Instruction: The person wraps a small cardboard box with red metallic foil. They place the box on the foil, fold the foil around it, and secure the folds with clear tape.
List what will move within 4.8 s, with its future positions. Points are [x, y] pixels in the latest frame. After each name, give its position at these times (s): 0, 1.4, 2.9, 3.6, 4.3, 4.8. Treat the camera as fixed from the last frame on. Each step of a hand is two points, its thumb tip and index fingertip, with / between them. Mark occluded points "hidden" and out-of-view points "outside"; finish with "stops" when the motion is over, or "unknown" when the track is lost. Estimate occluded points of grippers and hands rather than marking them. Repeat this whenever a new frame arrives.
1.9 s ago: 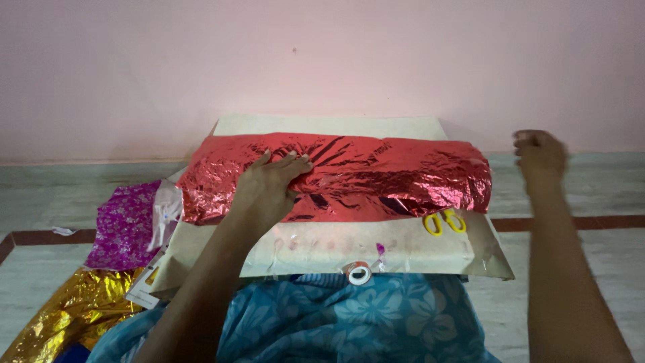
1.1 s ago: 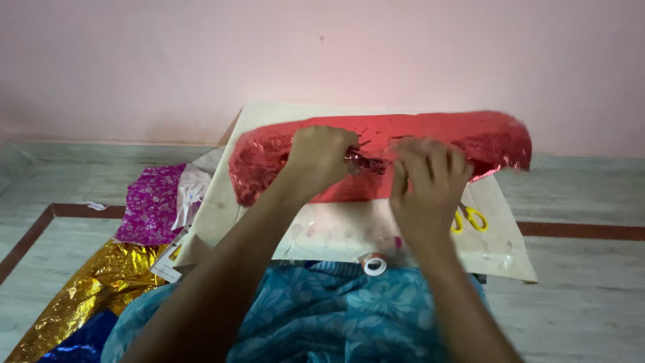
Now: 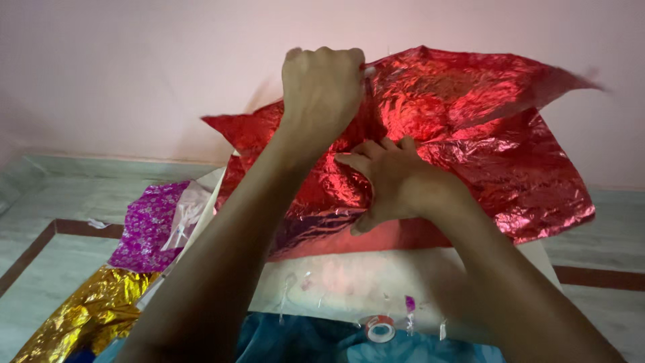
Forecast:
red metallic foil sheet: [393, 146] [410, 195] [394, 196] [390, 195] [386, 194] [385, 200]
clear tape strip: [369, 71] [391, 162] hidden hidden hidden hidden
left hand: [363, 69]/[353, 74] [386, 163]/[383, 159] [356, 211]/[371, 193] [222, 229]/[239, 214] [244, 175]/[250, 170] [309, 169]/[294, 107]
right hand: [365, 237]/[338, 157] [363, 236]/[374, 190] [479, 259]/[468, 240] [370, 175]/[366, 145] [370, 173]/[366, 145] [369, 172]/[381, 130]

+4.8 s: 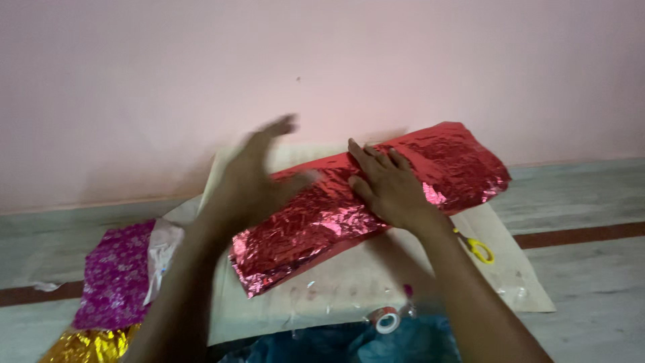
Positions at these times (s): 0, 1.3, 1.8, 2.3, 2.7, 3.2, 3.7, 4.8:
red metallic foil sheet: [368, 202] [358, 224] [340, 238] [333, 238] [335, 235] [343, 220] [351, 227] [357, 233]
clear tape strip: hidden hidden hidden [280, 191] [266, 179] [264, 156] [321, 182] hidden
left hand: [303, 184]/[281, 131] [328, 192]/[342, 201] [326, 203]/[289, 188] [278, 191]/[275, 190] [262, 182]/[262, 183] [256, 162]/[260, 163] [317, 183]/[314, 181] [357, 234]/[349, 216]
right hand: [351, 180]/[354, 142] [406, 208]/[394, 194] [385, 208]/[388, 188] [352, 210]/[292, 204] [383, 219]/[296, 223] [393, 209]/[305, 213] [398, 215]/[323, 211] [340, 182]/[359, 180]

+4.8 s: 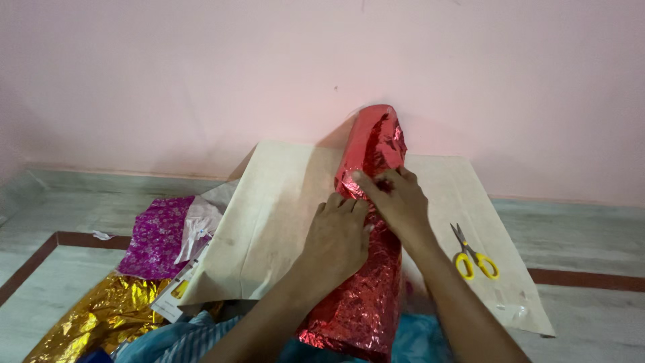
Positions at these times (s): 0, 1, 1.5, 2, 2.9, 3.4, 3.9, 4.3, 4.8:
red metallic foil sheet: [369, 230] [374, 218] [363, 209] [379, 228] [386, 216] [389, 212] [385, 213] stops
left hand: [368, 229]/[364, 212] [374, 175]/[327, 166] [327, 195]/[349, 166] [357, 211]/[365, 227] [389, 222]/[372, 182] [376, 232]/[378, 182] [382, 234]/[378, 174] [360, 241]/[351, 183] [358, 235]/[349, 192]
right hand: [361, 183]/[379, 186] [402, 172]/[404, 179] [445, 225]/[501, 201] [421, 244]/[440, 219] [388, 238]/[417, 221] [403, 247]/[425, 206] [400, 233]/[390, 193] [409, 226]/[394, 193] [400, 230]/[399, 207]

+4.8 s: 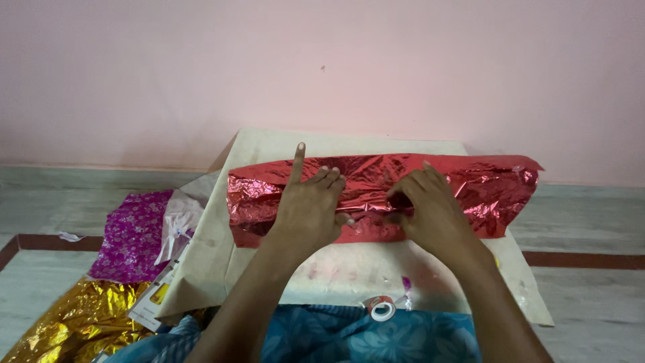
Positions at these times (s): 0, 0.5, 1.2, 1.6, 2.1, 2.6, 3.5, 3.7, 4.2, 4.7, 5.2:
red metallic foil sheet: [373, 198] [374, 195] [368, 189] [367, 186] [364, 184] [368, 187] [364, 185] stops
clear tape strip: hidden hidden [379, 174] [401, 153] [443, 135] [354, 167] [357, 175] [346, 179] stops
left hand: [348, 223]/[337, 178] [351, 223]/[339, 179] [353, 215]/[342, 176] [351, 211]/[340, 172] [350, 212]/[337, 172] [350, 220]/[329, 157] [343, 212]/[333, 177] [341, 209]/[338, 179] [333, 203]/[340, 188] stops
right hand: [392, 216]/[390, 192] [388, 219]/[389, 165] [386, 175]/[384, 171] [410, 148]/[408, 152] [474, 118]/[467, 115] [373, 178]/[353, 164] [364, 161]/[363, 164] [354, 169]/[354, 172] [349, 169]/[350, 165] [349, 160]/[368, 165] [358, 169]/[357, 170]

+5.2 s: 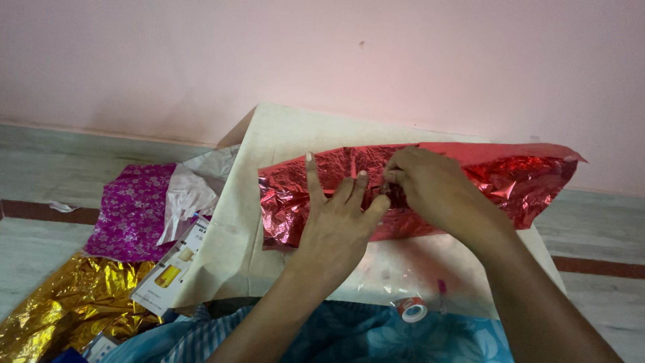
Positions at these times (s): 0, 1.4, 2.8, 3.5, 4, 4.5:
red metallic foil sheet: [406, 193] [412, 202] [424, 209] [419, 209] [415, 209] [412, 210]
clear tape strip: [384, 188] [378, 192] [390, 200] hidden hidden hidden
left hand: [368, 215]/[377, 200] [379, 224]/[367, 187] [379, 228]/[367, 175] [392, 223]/[393, 175] [378, 212]/[385, 193] [426, 204]/[422, 189]
right hand: [397, 176]/[394, 176] [384, 182]/[383, 170] [410, 164]/[398, 153] [415, 228]/[401, 193] [448, 229]/[448, 196] [449, 225]/[450, 202]

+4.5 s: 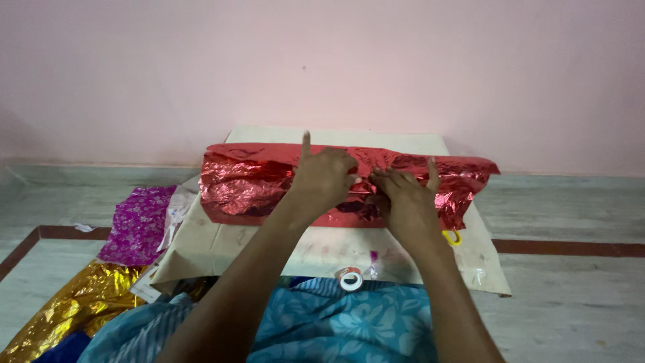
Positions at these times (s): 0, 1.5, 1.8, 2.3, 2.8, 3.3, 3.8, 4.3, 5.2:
clear tape strip with purple scrap: [374, 259] [374, 259] [374, 259] [374, 259] [374, 259] [374, 259] [378, 251] [381, 259] [375, 180]
left hand: [356, 180]/[353, 169] [360, 196]/[357, 178] [364, 193]/[357, 178] [366, 195]/[357, 183] [364, 195]/[356, 182] [366, 195]/[356, 184] [365, 195]/[356, 185] [364, 195]/[355, 185] [347, 201]/[345, 164]
right hand: [375, 195]/[373, 176] [388, 211]/[388, 186] [489, 191]/[494, 181] [426, 191]/[423, 179] [478, 190]/[500, 184] [467, 232]/[470, 230] [385, 258]/[386, 243] [395, 258]/[390, 252] [381, 185]/[381, 179]

